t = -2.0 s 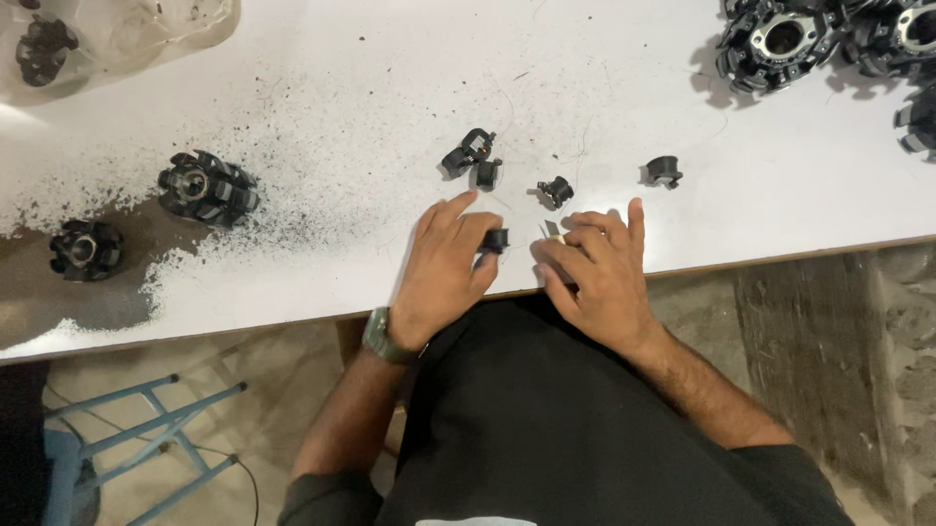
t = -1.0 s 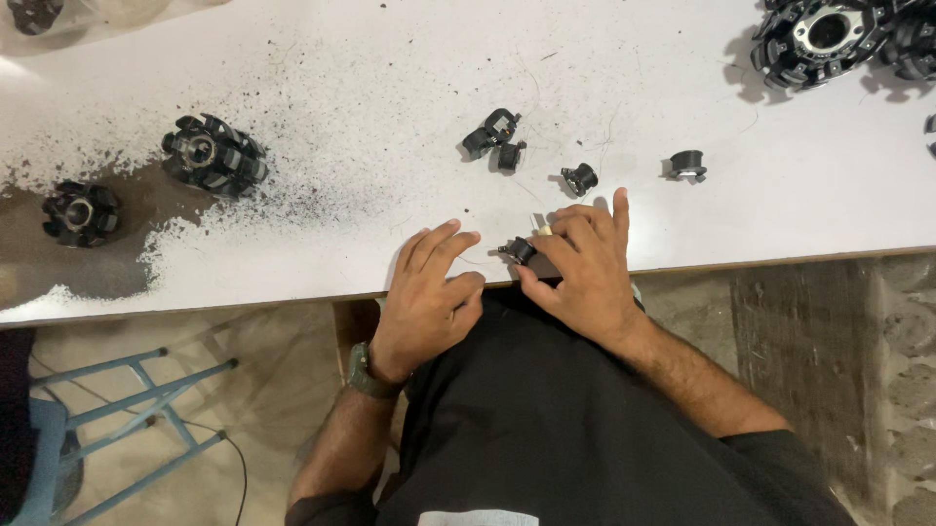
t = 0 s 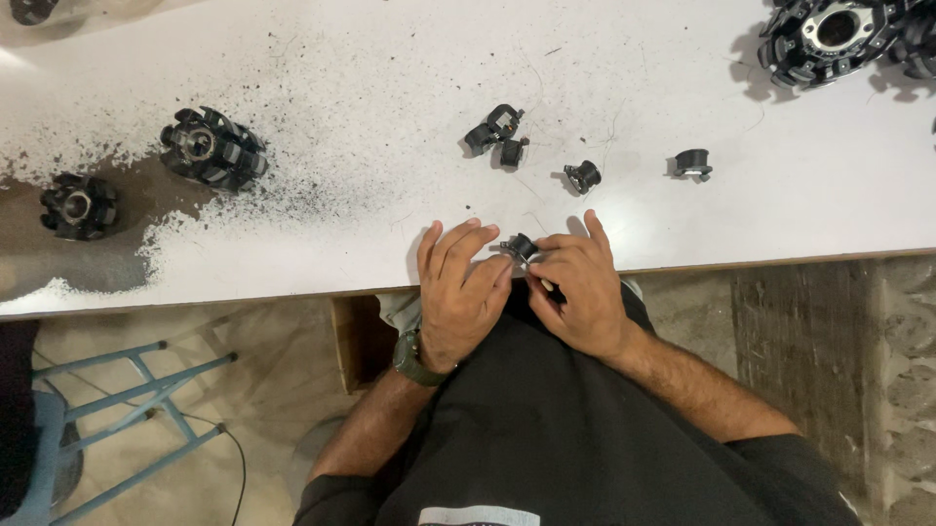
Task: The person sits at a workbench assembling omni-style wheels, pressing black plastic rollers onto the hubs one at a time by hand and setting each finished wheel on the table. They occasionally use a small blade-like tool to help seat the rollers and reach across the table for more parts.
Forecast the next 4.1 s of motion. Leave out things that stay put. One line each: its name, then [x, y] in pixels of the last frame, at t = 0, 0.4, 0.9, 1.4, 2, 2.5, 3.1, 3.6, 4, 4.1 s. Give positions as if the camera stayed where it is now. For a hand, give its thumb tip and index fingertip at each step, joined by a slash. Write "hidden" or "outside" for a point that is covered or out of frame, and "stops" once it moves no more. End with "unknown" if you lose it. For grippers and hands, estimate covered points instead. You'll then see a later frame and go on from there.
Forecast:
small black roller: [519, 248] [521, 247] [516, 249] [517, 252] [520, 249] [520, 253] [524, 254] [523, 257] [570, 201] [588, 196]
small blade tool with pale handle: hidden hidden hidden hidden [545, 220] [540, 229] [555, 255] [549, 290] hidden hidden
left hand: [504, 267]/[503, 259] [509, 264]/[507, 259] [503, 263]/[502, 258] [505, 266]/[504, 262] [498, 261]/[495, 241] [508, 270]/[510, 259] [503, 269]/[493, 265] [507, 273]/[501, 267] [493, 209]/[477, 175] [485, 165]/[473, 116]
right hand: [535, 279]/[536, 270] [532, 279]/[534, 272] [532, 279]/[531, 274] [534, 276]/[535, 276] [530, 267]/[533, 235] [523, 272]/[532, 241] [543, 274]/[544, 262] [530, 279]/[535, 272] [578, 232]/[579, 222] [593, 222]/[592, 214]

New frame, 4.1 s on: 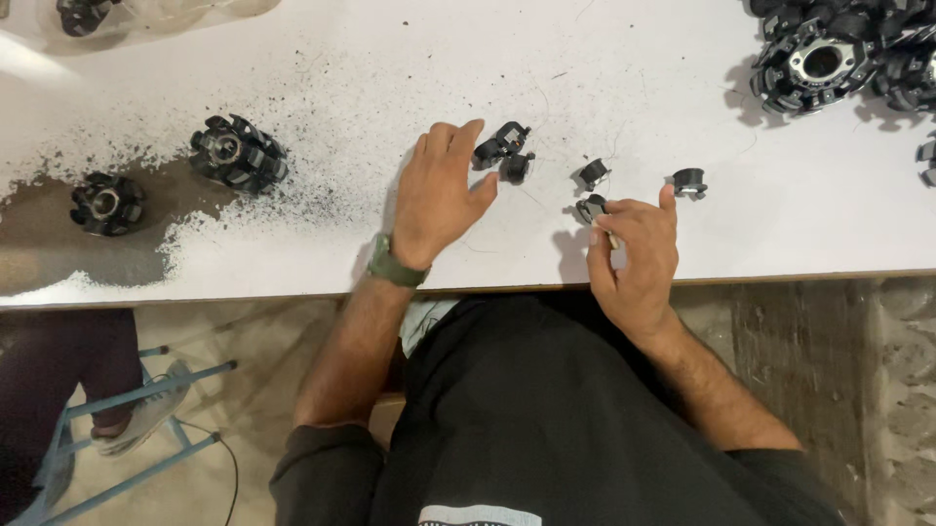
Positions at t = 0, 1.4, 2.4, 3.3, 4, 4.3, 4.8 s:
small black roller: [589, 209] [601, 194] stops
small black roller: [487, 153] [527, 261] [529, 259] [522, 262] [522, 254] [521, 262] [519, 268]
small black roller: [592, 174] [604, 156] stops
left hand: [493, 177]/[483, 131] [522, 326]/[497, 293] [520, 277]/[520, 275] [510, 276]/[510, 271] [497, 268]/[495, 257] [508, 281]/[508, 272] [497, 275]/[494, 269]
right hand: [594, 234]/[593, 226] [544, 275]/[549, 254] [538, 291]/[538, 279] [535, 291]/[532, 283] [529, 275]/[536, 244] [527, 284]/[536, 255] [527, 287]/[531, 259]

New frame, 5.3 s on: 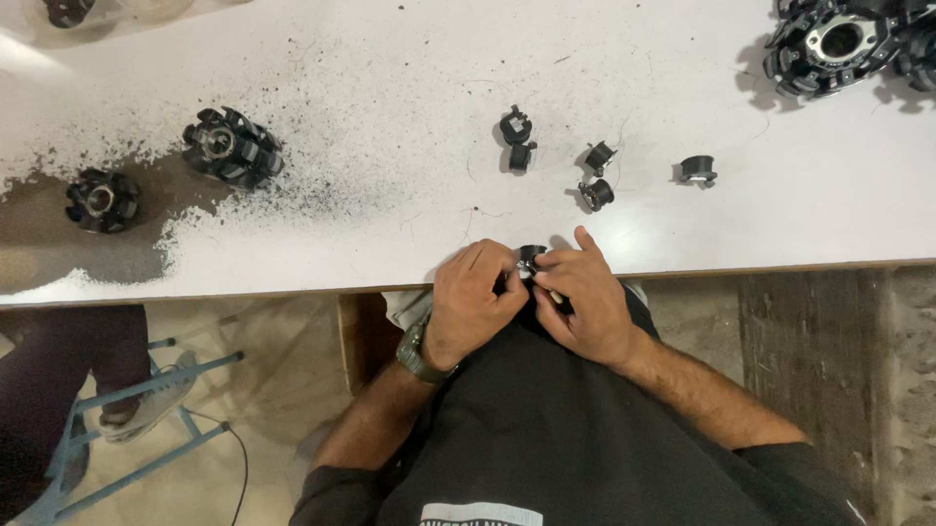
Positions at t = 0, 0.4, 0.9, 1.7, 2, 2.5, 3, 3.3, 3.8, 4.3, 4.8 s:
small black roller: [529, 259] [530, 258] [616, 204] [603, 200] stops
small black roller: [519, 156] [519, 156] [521, 159] [523, 251] [522, 251] [519, 250] [519, 252] [515, 250] [520, 252] [525, 257] [526, 269]
small blade tool with pale handle: [556, 295] hidden hidden [552, 229] [537, 271] hidden hidden hidden hidden [540, 229] [533, 237]
left hand: [511, 270]/[506, 266] [514, 273]/[508, 268] [523, 178]/[513, 153] [509, 269]/[507, 266] [516, 270]/[507, 260] [504, 270]/[504, 270] [507, 266]/[505, 262] [504, 267]/[504, 264] [501, 267]/[497, 258] [507, 268]/[509, 256] [503, 275]/[504, 275]
right hand: [539, 290]/[541, 278] [537, 286]/[537, 279] [595, 251]/[584, 242] [529, 272]/[541, 243] [543, 281]/[542, 271] [538, 281]/[535, 273] [535, 281]/[534, 274] [533, 284]/[529, 279] [541, 284]/[528, 273] [528, 275]/[529, 243] [529, 285]/[526, 252]

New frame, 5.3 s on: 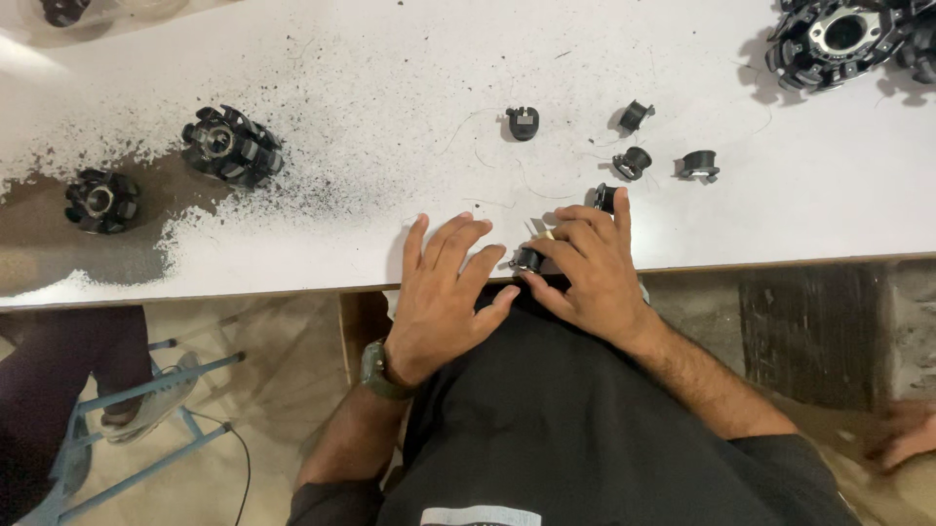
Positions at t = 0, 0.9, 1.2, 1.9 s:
small black roller: [526, 260] [524, 261] [531, 256] [548, 246]
small blade tool with pale handle: [543, 231] [543, 234] [565, 258] hidden
left hand: [507, 292]/[495, 257] [501, 270]/[500, 263] [514, 270]/[505, 267] [534, 266]/[525, 259]
right hand: [527, 275]/[534, 245] [527, 280]/[531, 245] [549, 279]/[548, 265] [555, 268]/[553, 263]

